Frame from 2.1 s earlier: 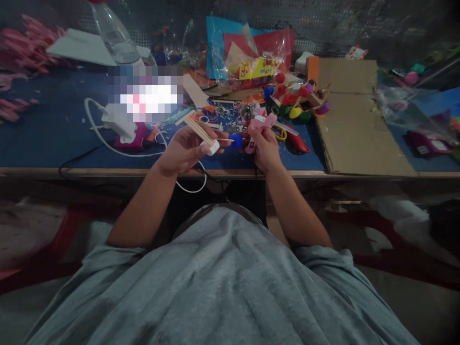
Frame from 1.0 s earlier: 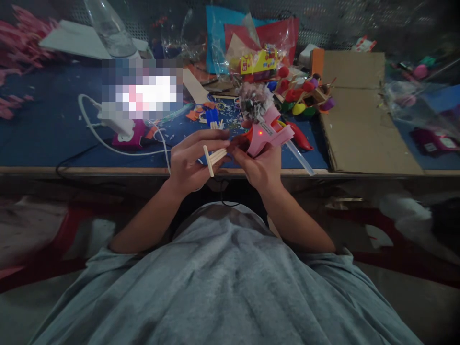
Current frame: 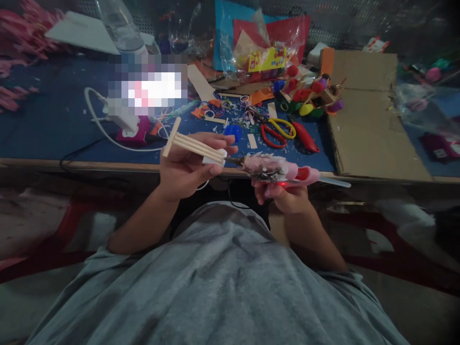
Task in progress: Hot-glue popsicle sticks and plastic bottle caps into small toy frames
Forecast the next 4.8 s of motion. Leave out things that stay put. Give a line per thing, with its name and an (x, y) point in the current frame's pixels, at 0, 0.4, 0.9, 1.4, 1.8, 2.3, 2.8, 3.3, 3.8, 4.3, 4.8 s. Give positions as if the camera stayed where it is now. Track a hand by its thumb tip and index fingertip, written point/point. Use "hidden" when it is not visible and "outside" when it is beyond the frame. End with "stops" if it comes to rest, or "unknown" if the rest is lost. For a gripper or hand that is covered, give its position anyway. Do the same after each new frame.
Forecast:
pink hot glue gun: (277, 172) (277, 172) (279, 174) (281, 173) (281, 175) (280, 179) (282, 176) (284, 175) (282, 178) stops
T-shaped stick frame with white cap: (196, 149) (196, 149) (197, 151) (198, 152) (198, 151) (196, 155) (197, 156) (198, 155) (198, 159) (197, 159) (198, 163)
left hand: (224, 178)/(222, 147) (224, 179)/(222, 146) (226, 185)/(221, 149) (229, 187)/(222, 148) (231, 187)/(223, 152) (232, 189)/(224, 152) (233, 191)/(222, 150) (231, 194)/(214, 143) (233, 194)/(218, 142) (231, 191)/(218, 156) (234, 194)/(216, 156)
right hand: (262, 193)/(257, 189) (264, 192)/(253, 189) (269, 195)/(251, 189) (270, 193)/(254, 189) (268, 195)/(251, 192) (268, 199)/(251, 197) (269, 195)/(252, 191) (274, 195)/(253, 193) (271, 199)/(251, 195) stops

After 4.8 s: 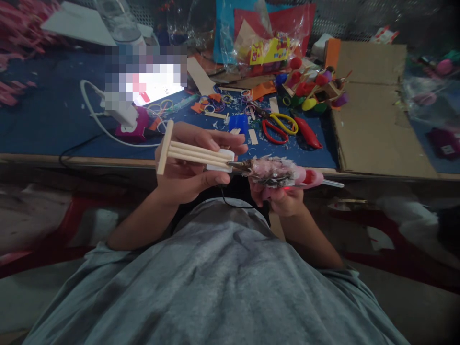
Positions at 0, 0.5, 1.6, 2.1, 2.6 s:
left hand: (233, 189)/(215, 149) (235, 190)/(215, 152) (237, 193)/(215, 156) (235, 191)/(208, 155) (235, 188)/(219, 153)
right hand: (273, 197)/(253, 193) (274, 194)/(252, 190) (275, 202)/(251, 192) (280, 199)/(254, 190) (276, 199)/(260, 201)

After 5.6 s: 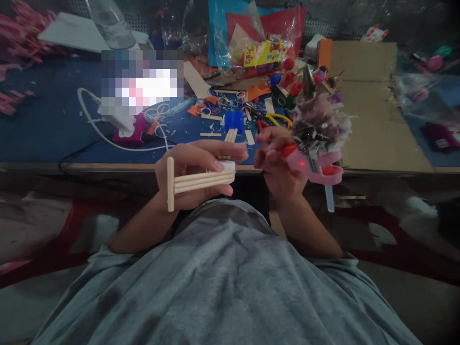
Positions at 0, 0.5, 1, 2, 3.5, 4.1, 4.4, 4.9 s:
pink hot glue gun: hidden (310, 131) (362, 129) (384, 172) (377, 182) (372, 182) (363, 174) (317, 139)
T-shaped stick frame with white cap: (201, 180) (212, 203) (193, 178) hidden (215, 166) (217, 160) (215, 153) (210, 136)
stick bundle with blue cap: (232, 130) (249, 149) (266, 146) (274, 161) (272, 162) (271, 160) (267, 158) (246, 147)
left hand: (240, 202)/(220, 174) (237, 239)/(235, 198) (224, 211)/(208, 172) unknown

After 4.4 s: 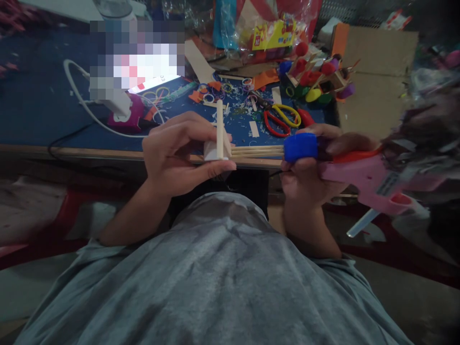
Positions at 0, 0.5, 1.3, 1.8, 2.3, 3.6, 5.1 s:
pink hot glue gun: (385, 171) (331, 132) (286, 118) (281, 119) (279, 120) (275, 119) (273, 120)
T-shaped stick frame with white cap: (219, 142) (212, 124) (213, 118) (211, 118) (211, 119) (212, 119) (214, 123)
stick bundle with blue cap: (275, 150) (251, 137) (239, 130) (237, 131) (236, 132) stops
left hand: (237, 161)/(229, 140) (225, 158)/(216, 130) (221, 138)/(214, 125) (218, 137)/(213, 124) (216, 136)/(213, 125) (218, 139)/(210, 127) (213, 140)/(213, 131)
right hand: (291, 165)/(315, 153) (264, 144)/(283, 137) (248, 135)/(261, 127) (245, 135)/(258, 128) (242, 136)/(257, 129) (241, 138)/(254, 130) (241, 142)/(250, 132)

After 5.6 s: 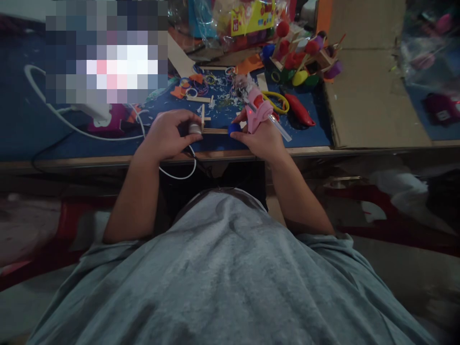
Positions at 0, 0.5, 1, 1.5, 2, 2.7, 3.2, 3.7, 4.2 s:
pink hot glue gun: (257, 109) (256, 110) (255, 110) (256, 111) (256, 111) (256, 110) (264, 109) (280, 104) (269, 111)
T-shaped stick frame with white cap: (200, 121) (199, 120) (199, 120) (198, 121) (198, 121) (201, 119) (190, 116) (175, 117) (187, 130)
left hand: (200, 136)/(200, 129) (200, 136)/(200, 128) (201, 137)/(199, 129) (201, 137)/(199, 129) (201, 136)/(199, 129) (203, 138)/(201, 130) (204, 136)/(199, 121) (199, 146)/(192, 122) (207, 168)/(206, 136)
right hand: (229, 135)/(236, 125) (229, 135)/(236, 124) (230, 136)/(236, 125) (229, 136)/(236, 124) (229, 138)/(236, 124) (229, 136)/(236, 125) (230, 134)/(238, 123) (237, 133)/(251, 118) (233, 141)/(242, 125)

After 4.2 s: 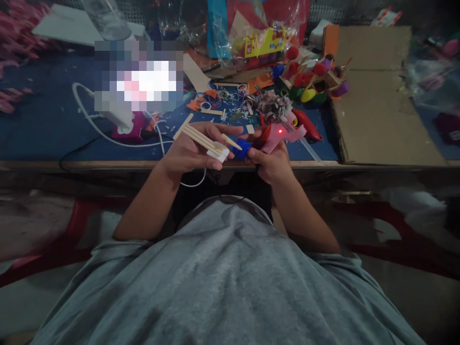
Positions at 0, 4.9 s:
T-shaped stick frame with white cap: (203, 141) (205, 124)
stick bundle with blue cap: (237, 146) (246, 129)
left hand: (220, 176)/(220, 147) (221, 147)/(212, 129)
right hand: (245, 152)/(253, 137) (252, 136)/(254, 126)

